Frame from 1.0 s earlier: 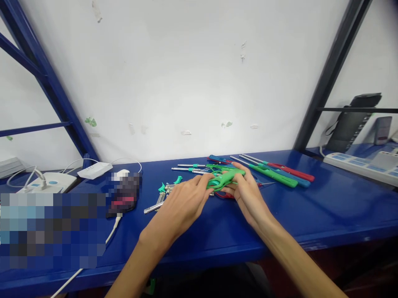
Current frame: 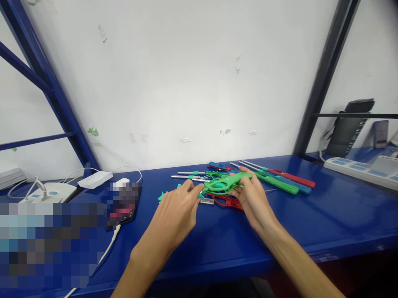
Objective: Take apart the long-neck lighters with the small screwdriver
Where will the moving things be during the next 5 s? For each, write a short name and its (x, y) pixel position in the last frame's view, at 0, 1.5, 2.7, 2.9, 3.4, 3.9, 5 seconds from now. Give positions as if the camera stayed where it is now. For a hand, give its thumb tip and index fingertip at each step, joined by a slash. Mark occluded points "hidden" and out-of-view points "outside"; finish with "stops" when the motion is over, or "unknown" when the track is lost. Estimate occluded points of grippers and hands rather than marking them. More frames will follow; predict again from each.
green lighter casing half: (228, 181) (218, 181) (217, 176) (218, 173) (216, 172) (216, 166) (213, 164)
green lighter casing half: (225, 190) (216, 192) (212, 191) (213, 189) (210, 189) (207, 198) (202, 213)
clear lighter fuel tank: hidden (229, 183) (224, 184) (222, 184) (220, 186) (218, 194) (211, 195)
teal lighter trigger: (219, 186) (212, 191) (206, 189) (205, 187) (204, 188) (203, 186) (201, 179)
left hand: (195, 197)/(203, 189) (192, 187)/(199, 192) (189, 182)/(194, 182) (188, 181)/(194, 181) (186, 179)/(193, 179) (184, 177)/(190, 176) (182, 176)/(188, 174)
right hand: (235, 180)/(239, 166) (226, 184)/(229, 167) (222, 185)/(225, 171) (221, 188)/(222, 173) (219, 190)/(220, 174) (210, 198)/(204, 190) (203, 196)/(203, 196)

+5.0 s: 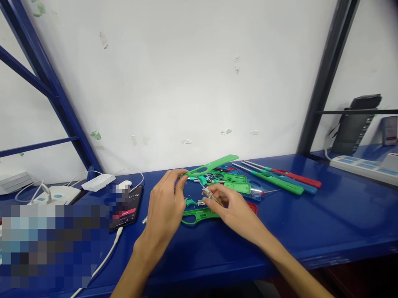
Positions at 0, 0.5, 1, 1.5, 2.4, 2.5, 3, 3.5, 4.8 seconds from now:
clear lighter fuel tank: (212, 196) (212, 190) (211, 193) (212, 191) (218, 192) (219, 191) (220, 189) hidden (228, 186)
right hand: (205, 197)/(204, 197) (208, 192)/(206, 194) (210, 188)/(209, 196) (211, 189)/(209, 196) (215, 193)/(211, 197) (216, 190)/(211, 195) (212, 188)/(214, 195) (211, 188)/(215, 202) (228, 175)/(236, 197)

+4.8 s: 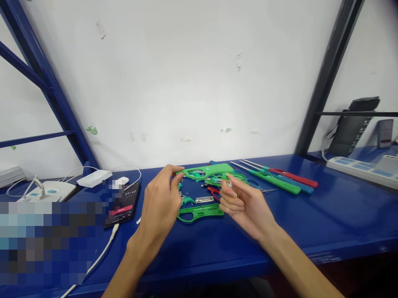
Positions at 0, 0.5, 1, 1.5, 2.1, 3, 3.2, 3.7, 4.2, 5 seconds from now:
green lighter casing half: (210, 170) (209, 171) (171, 165) (136, 170) (161, 164) (211, 168) (229, 175) stops
clear lighter fuel tank: (228, 184) (214, 186) (203, 188) (190, 193) (176, 198) stops
metal lighter neck with wires: (139, 221) (139, 221) hidden hidden hidden (170, 173) (172, 174) (177, 173) (175, 182) (176, 186)
teal lighter trigger: (197, 175) (197, 176) (179, 170) (173, 170) (175, 170) (179, 176) (183, 178) (189, 174) (183, 186) (182, 207)
left hand: (179, 175)/(184, 172) (179, 175)/(185, 173) (161, 168)/(165, 165) (153, 167)/(159, 164) (155, 167)/(161, 165) (165, 171)/(172, 176) (172, 171)/(175, 177) (176, 172)/(178, 177) (183, 177)/(187, 181) (167, 183)/(181, 180)
right hand: (227, 173)/(235, 196) (228, 174)/(239, 194) (201, 188)/(210, 206) (164, 187)/(181, 198) (192, 172)/(187, 166) (217, 165)/(223, 169) (214, 166)/(217, 166) (188, 178)/(194, 185) (181, 195)/(190, 194) (182, 190)/(177, 179)

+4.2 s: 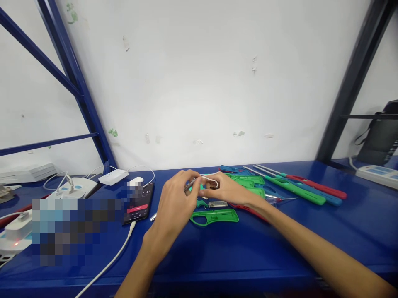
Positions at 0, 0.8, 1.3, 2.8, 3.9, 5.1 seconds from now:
metal lighter neck with wires: (192, 184) (192, 188) (194, 192) (231, 175) stops
teal lighter trigger: (198, 188) (197, 209) (197, 209) hidden hidden hidden
green long-neck lighter: (299, 191) (299, 191) (299, 191) (299, 191) (308, 170) (244, 194)
left hand: (199, 179)/(203, 183) (183, 184)/(195, 181) (188, 189)/(197, 181) (186, 184)/(186, 208) (183, 171)/(191, 192) (207, 193)/(201, 213)
right hand: (196, 197)/(205, 196) (197, 192)/(192, 181) (195, 194)/(194, 193) (275, 160)/(274, 162) (326, 171)/(311, 174) (253, 201)/(251, 196)

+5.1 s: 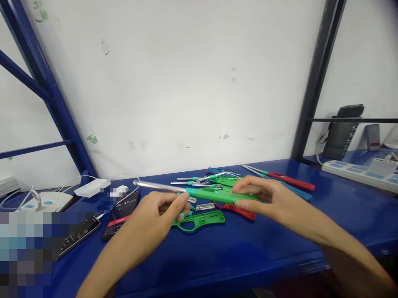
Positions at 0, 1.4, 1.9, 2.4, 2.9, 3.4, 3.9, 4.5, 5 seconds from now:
green lighter casing half: (200, 219) (235, 176) (240, 172) stops
green long-neck lighter: (223, 196) (224, 231) stops
small screwdriver with clear and red handle: hidden hidden (258, 196) (258, 186) (246, 192) (244, 191) (242, 192) (241, 191) (246, 189)
left hand: (191, 198)/(187, 219) (216, 218)/(216, 205) (204, 243)/(206, 238) (223, 242)/(225, 230) (221, 240)/(224, 227) (223, 239)/(225, 228) (223, 239)/(223, 232) (222, 239)/(223, 232) (221, 237)/(225, 226)
right hand: (234, 202)/(234, 197) (240, 185)/(238, 171) (265, 198)/(269, 200) (253, 193)/(244, 162) (243, 198)/(232, 175) (240, 199)/(230, 178) (234, 192)/(233, 189) (232, 189)/(229, 184) (242, 187)/(239, 185)

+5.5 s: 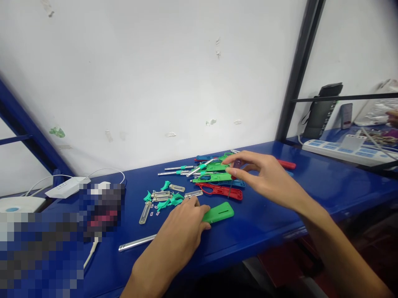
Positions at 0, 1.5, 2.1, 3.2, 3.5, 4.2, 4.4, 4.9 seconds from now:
small screwdriver with clear and red handle: (234, 171) (228, 182) (230, 179) (229, 179) (228, 179) (224, 179) stops
right hand: (227, 168)/(221, 166) (223, 183)/(223, 178) (226, 175)/(220, 176) (226, 183)/(225, 180) (227, 176)/(220, 173) (223, 176)/(212, 171) (222, 182)/(221, 177) (225, 176)/(214, 166)

